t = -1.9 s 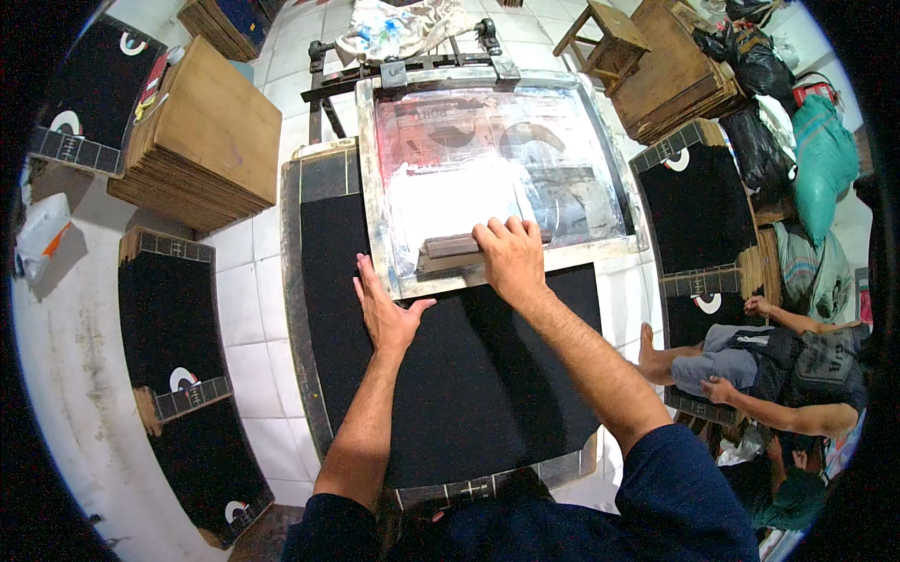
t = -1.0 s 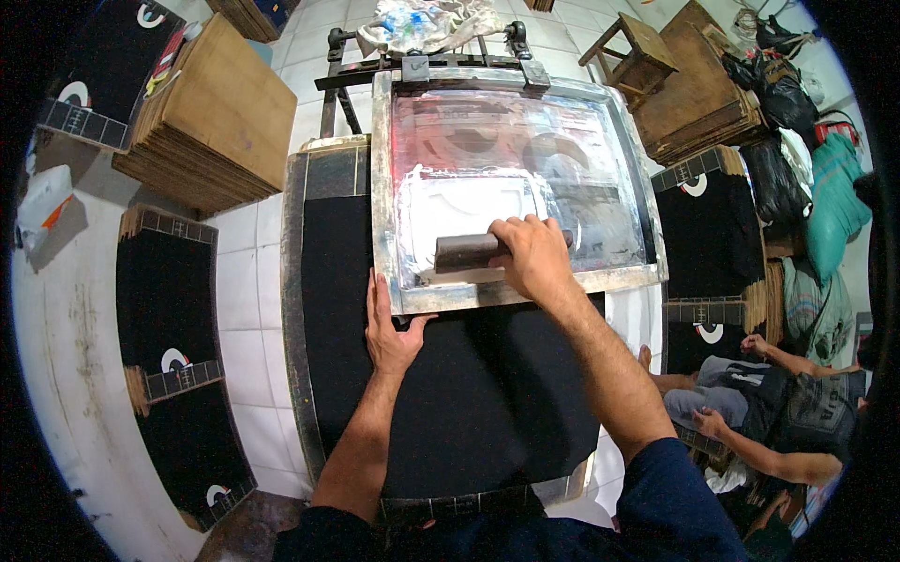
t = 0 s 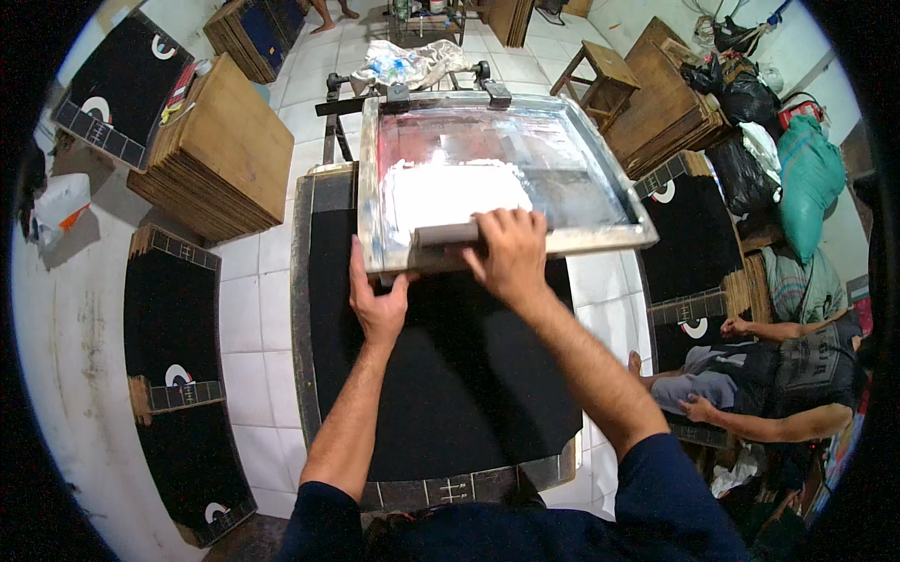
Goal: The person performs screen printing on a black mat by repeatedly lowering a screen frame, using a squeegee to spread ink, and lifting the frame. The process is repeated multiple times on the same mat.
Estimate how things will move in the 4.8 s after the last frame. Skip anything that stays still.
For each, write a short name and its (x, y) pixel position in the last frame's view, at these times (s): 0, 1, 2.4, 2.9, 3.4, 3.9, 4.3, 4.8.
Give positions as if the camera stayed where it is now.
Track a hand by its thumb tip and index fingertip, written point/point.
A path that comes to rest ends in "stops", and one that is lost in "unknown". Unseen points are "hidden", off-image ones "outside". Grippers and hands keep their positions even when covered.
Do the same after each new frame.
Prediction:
squeegee: (478, 236) outside outside outside outside outside hidden hidden
hinged screen printing frame: (495, 177) (477, 36) (534, 44) (529, 52) (525, 40) (521, 52) (513, 28) (491, 30)
board with black printed fabric: hidden hidden (264, 332) (376, 334) (407, 315) (454, 333) (449, 336) (446, 336)
left hand: (406, 270)/(354, 231) (358, 480)/(355, 480) (288, 555)/(273, 560) (529, 468)/(526, 442) (273, 467)/(287, 479) (314, 460)/(314, 471) (342, 478)/(312, 473) (336, 475)/(297, 456)
right hand: (468, 246)/(478, 214) outside outside outside outside outside outside outside

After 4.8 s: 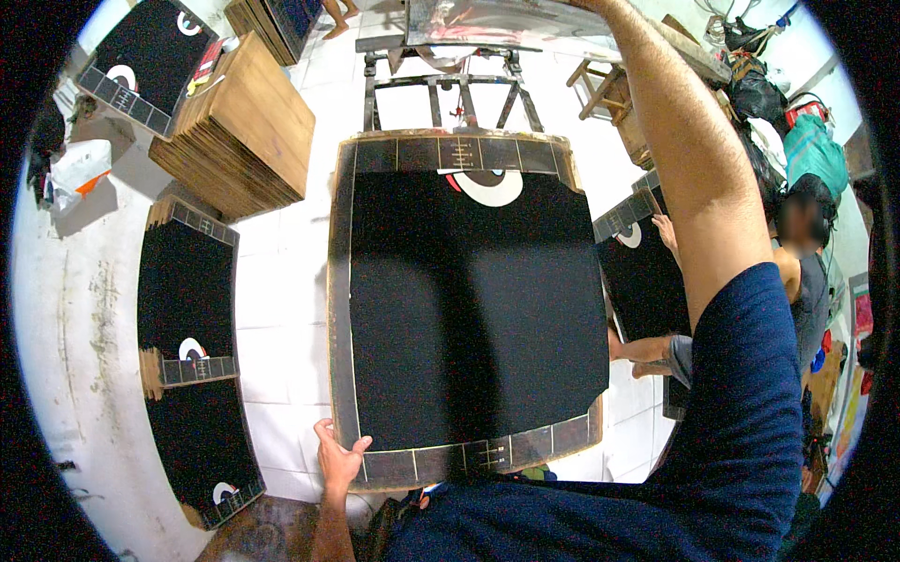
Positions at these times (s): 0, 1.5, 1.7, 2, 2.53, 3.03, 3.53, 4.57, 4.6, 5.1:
squeegee: hidden hidden hidden hidden (513, 209) (505, 217) (493, 167) (494, 149) (494, 149) (502, 222)
hinged screen printing frame: (541, 25) hidden (536, 21) (526, 11) (530, 158) (516, 162) stops
board with black printed fabric: (471, 306) (472, 280) (473, 280) (470, 296) stops
left hand: (368, 439)/(328, 421) (492, 168)/(473, 146) (492, 165)/(472, 144) (470, 138)/(453, 127) (400, 228)/(434, 227) (458, 268)/(412, 227) (458, 269)/(415, 230) (454, 269)/(415, 228) stops

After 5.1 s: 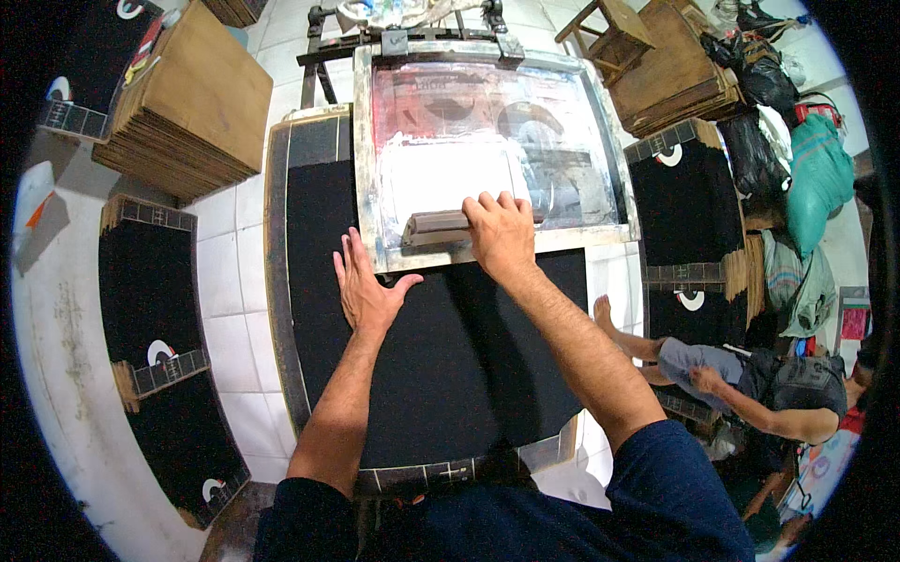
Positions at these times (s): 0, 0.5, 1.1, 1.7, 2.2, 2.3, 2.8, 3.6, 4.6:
squeegee: (468, 226) (472, 218) (458, 138) (475, 238) outside outside outside outside outside
hinged screen printing frame: (488, 155) (492, 154) (486, 150) (499, 152) (568, 31) (570, 5) outside outside outside
board with black printed fabric: hidden hidden hidden hidden hidden hidden hidden (340, 337) (369, 342)
left hand: (417, 275)/(354, 229) (410, 270)/(366, 236) (410, 273)/(370, 239) (396, 267)/(370, 232) (317, 149)/(247, 95) (269, 234)/(233, 203) (350, 444)/(356, 446) (342, 467)/(339, 461) (559, 472)/(551, 444)
right hand: (479, 227)/(471, 214) (477, 213)/(473, 199) (452, 156)/(456, 129) (480, 246)/(474, 227) outside outside outside outside outside

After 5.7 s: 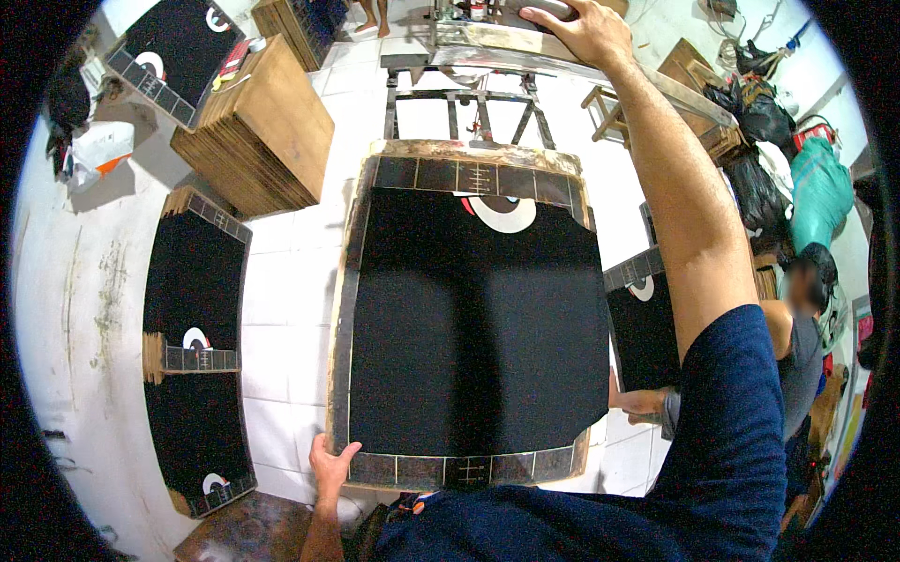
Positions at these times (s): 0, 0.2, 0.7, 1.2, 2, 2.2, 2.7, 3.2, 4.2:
squeegee: (551, 13) (551, 11) (548, 1) outside (509, 215) (514, 230) (505, 193) (507, 176) (510, 235)
hinged screen printing frame: (577, 67) (575, 61) (564, 57) (567, 35) (529, 177) (525, 177) (523, 178) (520, 179) (518, 182)
left hand: (357, 441)/(334, 437) (360, 447)/(332, 441) (368, 444)/(339, 439) (375, 393)/(333, 381) (463, 266)/(419, 239) (471, 275)/(422, 236) unknown
right hand: (528, 15)/(573, 20) (527, 10)/(571, 14) outside outside (500, 225)/(506, 211) (508, 235)/(511, 219) (509, 193)/(507, 187) (504, 184)/(507, 173) (524, 238)/(519, 226)

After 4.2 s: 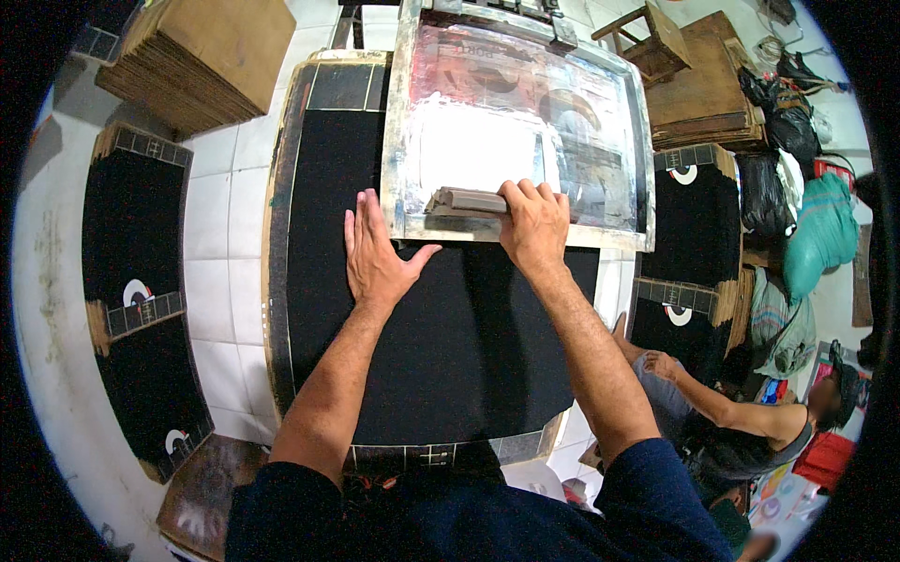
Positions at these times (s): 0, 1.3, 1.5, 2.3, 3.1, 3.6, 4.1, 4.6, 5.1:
squeegee: (492, 205) (496, 203) (496, 201) (495, 204) (503, 196) (497, 141) (501, 220) (592, 56) outside
hinged screen printing frame: (516, 133) (523, 127) (523, 126) (517, 132) (520, 135) (515, 129) (520, 131) (588, 100) outside
left hand: (432, 247)/(370, 190) (420, 244)/(386, 201) (428, 248)/(385, 197) (437, 249)/(380, 190) (430, 246)/(383, 196) (431, 248)/(385, 197) (414, 241)/(385, 195) (474, 127)/(319, 22) (272, 357)/(266, 353)
right hand: (510, 211)/(507, 196) (506, 204)/(505, 189) (510, 203)/(506, 188) (508, 202)/(506, 188) (514, 193)/(511, 176) (495, 152)/(500, 125) (512, 221)/(503, 200) (553, 82)/(620, 54) unknown

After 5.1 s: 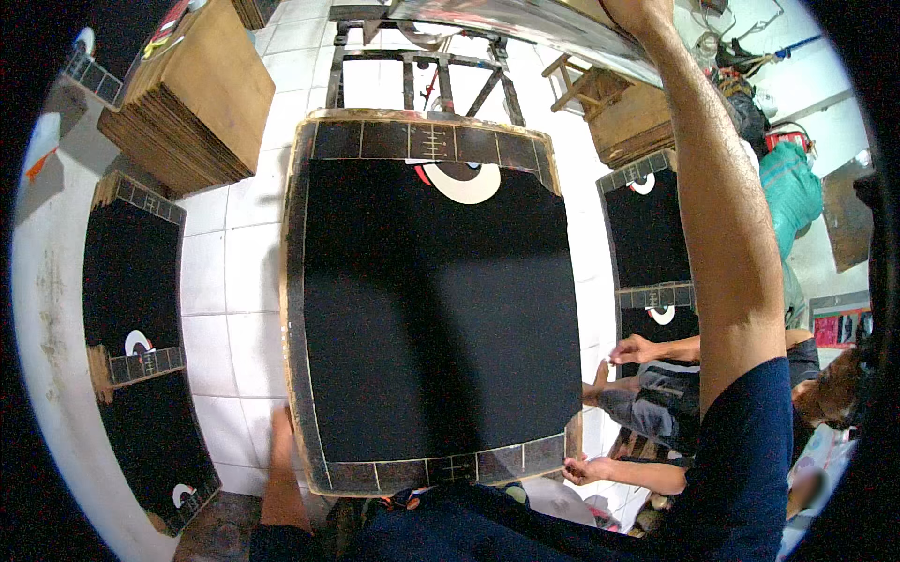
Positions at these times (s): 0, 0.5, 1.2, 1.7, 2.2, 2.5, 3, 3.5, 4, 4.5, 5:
squeegee: (570, 33) outside outside outside outside outside hidden hidden hidden hidden (490, 211)
hinged screen printing frame: (548, 28) (535, 33) (584, 29) (589, 45) (596, 42) (589, 42) (590, 37) (571, 43) (576, 32) (581, 22) (521, 156)
board with black printed fabric: hidden hidden (264, 378) (395, 346) (385, 286) (429, 276) (429, 317) (433, 311) (432, 309) (434, 306) (453, 321)
left hand: (282, 400)/(275, 398) (340, 458)/(334, 448) (218, 417)/(220, 417) (550, 502)/(563, 481) (273, 433)/(279, 443) (277, 434)/(292, 445) (325, 468)/(303, 462) (329, 465)/(304, 460) (327, 471)/(300, 467) (330, 450)/(290, 441) (357, 203)/(394, 207)
right hand: outside outside outside outside outside outside outside outside outside outside (468, 216)/(493, 200)

